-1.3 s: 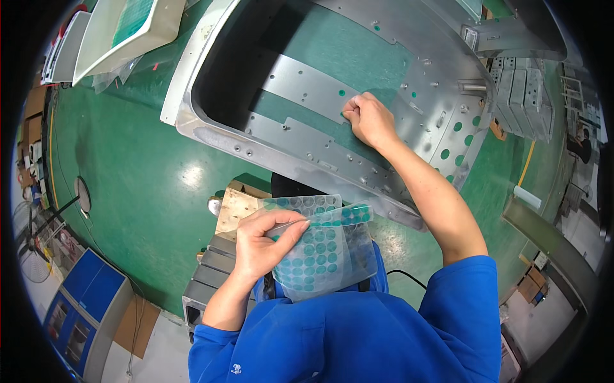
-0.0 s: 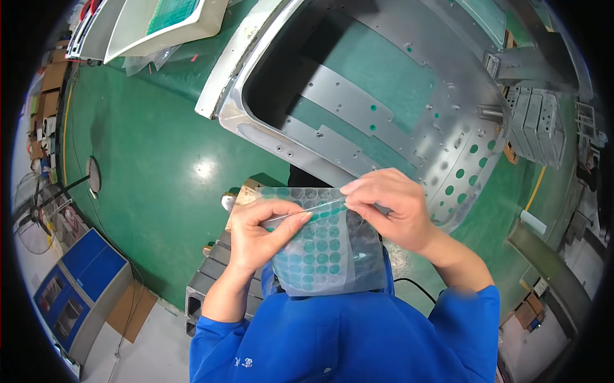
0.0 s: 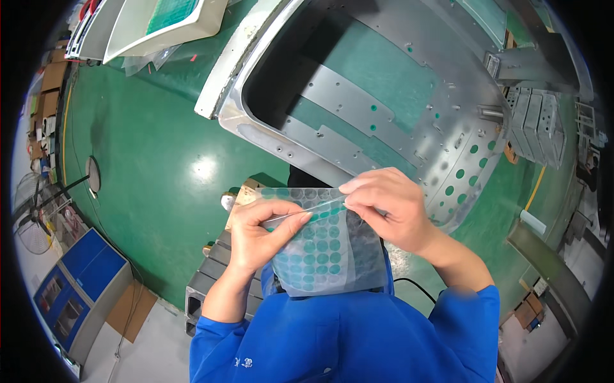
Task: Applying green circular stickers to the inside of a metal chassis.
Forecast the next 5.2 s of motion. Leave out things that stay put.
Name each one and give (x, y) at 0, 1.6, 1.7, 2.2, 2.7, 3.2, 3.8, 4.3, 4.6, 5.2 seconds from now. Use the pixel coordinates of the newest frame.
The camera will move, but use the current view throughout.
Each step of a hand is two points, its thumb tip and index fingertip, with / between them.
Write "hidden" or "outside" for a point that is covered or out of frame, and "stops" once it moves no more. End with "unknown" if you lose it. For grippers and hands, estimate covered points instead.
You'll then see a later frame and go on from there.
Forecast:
clear sheets of green dot stickers: (321, 244) (289, 238) (289, 238) (291, 237) (294, 235) (296, 238) (299, 238) stops
left hand: (306, 218)/(300, 214) (258, 216)/(253, 214) (258, 216)/(253, 214) (261, 214)/(256, 212) (268, 213)/(263, 211) (271, 217)/(267, 214) (275, 217)/(271, 215) unknown
right hand: (356, 201)/(357, 200) (328, 139)/(328, 137) stops

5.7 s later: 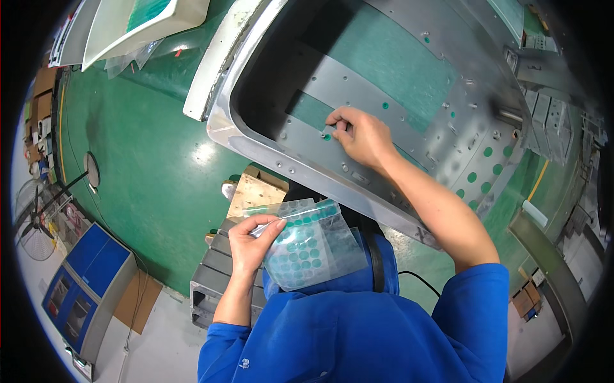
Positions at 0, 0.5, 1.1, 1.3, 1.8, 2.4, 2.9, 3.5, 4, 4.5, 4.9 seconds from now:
clear sheets of green dot stickers: (305, 246) (287, 246) (276, 246) (256, 230) (205, 165) (165, 162) (169, 162) (171, 163) (172, 164) (172, 162) (158, 155)
left hand: (282, 224)/(278, 220) (250, 229)/(245, 226) (244, 218)/(239, 214) (228, 195)/(221, 188) (167, 124)/(163, 120) (124, 136)/(122, 135) (129, 134)/(126, 132) (132, 134)/(129, 131) (134, 132)/(131, 129) (132, 130)/(129, 128) (109, 129)/(106, 126)
right hand: (337, 137)/(335, 122) (332, 134)/(338, 121) (322, 201)/(316, 193) (311, 175)/(310, 165) (330, 26)/(333, 24) (323, 17)/(326, 19) (323, 16)/(324, 18) (321, 18)/(323, 20) (321, 19)/(326, 18) (338, 27)/(333, 18) (323, 56)/(324, 45)

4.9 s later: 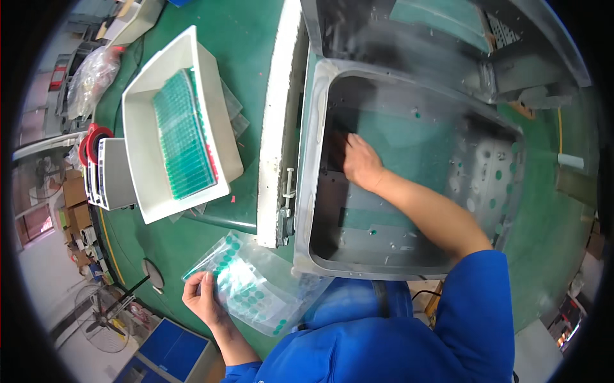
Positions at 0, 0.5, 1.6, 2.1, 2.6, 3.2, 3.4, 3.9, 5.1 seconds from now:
clear sheets of green dot stickers: (257, 284) (344, 329) (432, 325) (459, 191) (457, 192) (463, 190) (465, 190) (468, 191) (416, 195)
green circular sticker: hidden hidden hidden (487, 119) (482, 121) (481, 120) (482, 120) (481, 119) (497, 112)
left hand: (208, 275)/(204, 274) (326, 321)/(324, 322) (448, 303)/(454, 299) (456, 186)/(459, 180) (450, 184)/(450, 178) (457, 182)/(455, 174) (459, 181)/(458, 174) (462, 185)/(461, 177) (415, 180)/(412, 175)
right hand: (344, 163)/(341, 152) (387, 306)/(384, 284) (476, 293)/(483, 294) (495, 118)/(495, 117) (491, 119)/(492, 117) (491, 119)/(491, 118) (492, 118)/(491, 117) (490, 117)/(490, 115) (412, 81)/(412, 78)

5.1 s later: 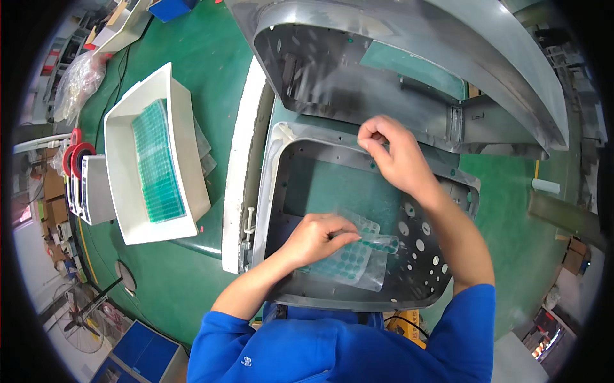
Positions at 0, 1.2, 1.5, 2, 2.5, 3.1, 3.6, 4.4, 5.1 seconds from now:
clear sheets of green dot stickers: (353, 251) (352, 244) (354, 246) (349, 249) (211, 244) (277, 197) (314, 239) (369, 291) (364, 270)
metal chassis: (360, 222) (360, 222) (360, 222) (360, 222) (356, 223) (401, 170) (371, 211) (352, 192) (352, 192)
left hand: (354, 238)/(352, 233) (356, 237)/(354, 231) (358, 239)/(356, 233) (357, 240)/(355, 234) (122, 237)/(123, 229) (190, 151)/(206, 128) (194, 186)/(213, 170) (366, 262)/(360, 252) (351, 236)/(345, 217)
right hand: (362, 151)/(362, 149) (347, 139)/(350, 139) (347, 138)/(351, 136) (339, 141)/(344, 134) (354, 301)/(363, 285) (557, 253)/(549, 223) (486, 226)/(467, 217) (385, 255)/(385, 241) (358, 227)/(356, 214)

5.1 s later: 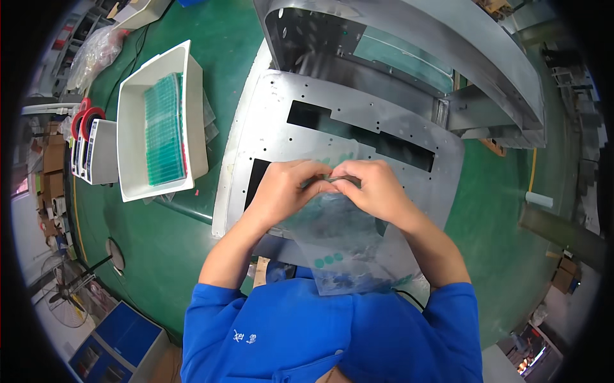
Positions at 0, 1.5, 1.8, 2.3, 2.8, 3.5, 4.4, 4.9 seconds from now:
clear sheets of green dot stickers: (341, 225) (322, 195) (323, 193) (323, 194) (322, 210) (353, 223) (342, 218) (344, 219)
green circular sticker: hidden hidden hidden hidden hidden (375, 203) (374, 160) (368, 156)
left hand: (330, 190)/(325, 172) (317, 167)/(314, 167) (318, 170)/(316, 169) (318, 170)/(316, 169) (325, 187)/(323, 181) (363, 207)/(362, 203) (351, 198)/(347, 198) (351, 199)/(348, 199)
right hand: (337, 183)/(336, 172) (348, 111)/(349, 109) (346, 110)/(346, 109) (343, 111)/(346, 109) (342, 173)/(340, 161) (383, 204)/(382, 199) (380, 163)/(380, 161) (374, 155)/(374, 155)

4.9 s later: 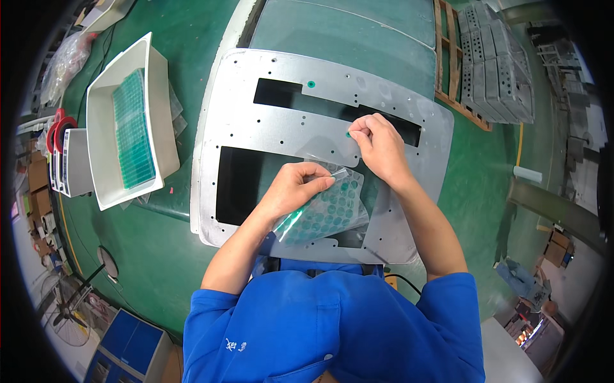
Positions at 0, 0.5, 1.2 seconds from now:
clear sheets of green dot stickers: (326, 206) (325, 206) (307, 213)
green circular sticker: (348, 134) (347, 135) (344, 148)
left hand: (332, 184)/(329, 183) (330, 184)/(327, 183) (302, 229)/(300, 211)
right hand: (355, 133)/(356, 133) (354, 134)/(359, 129) (335, 209)/(335, 204)

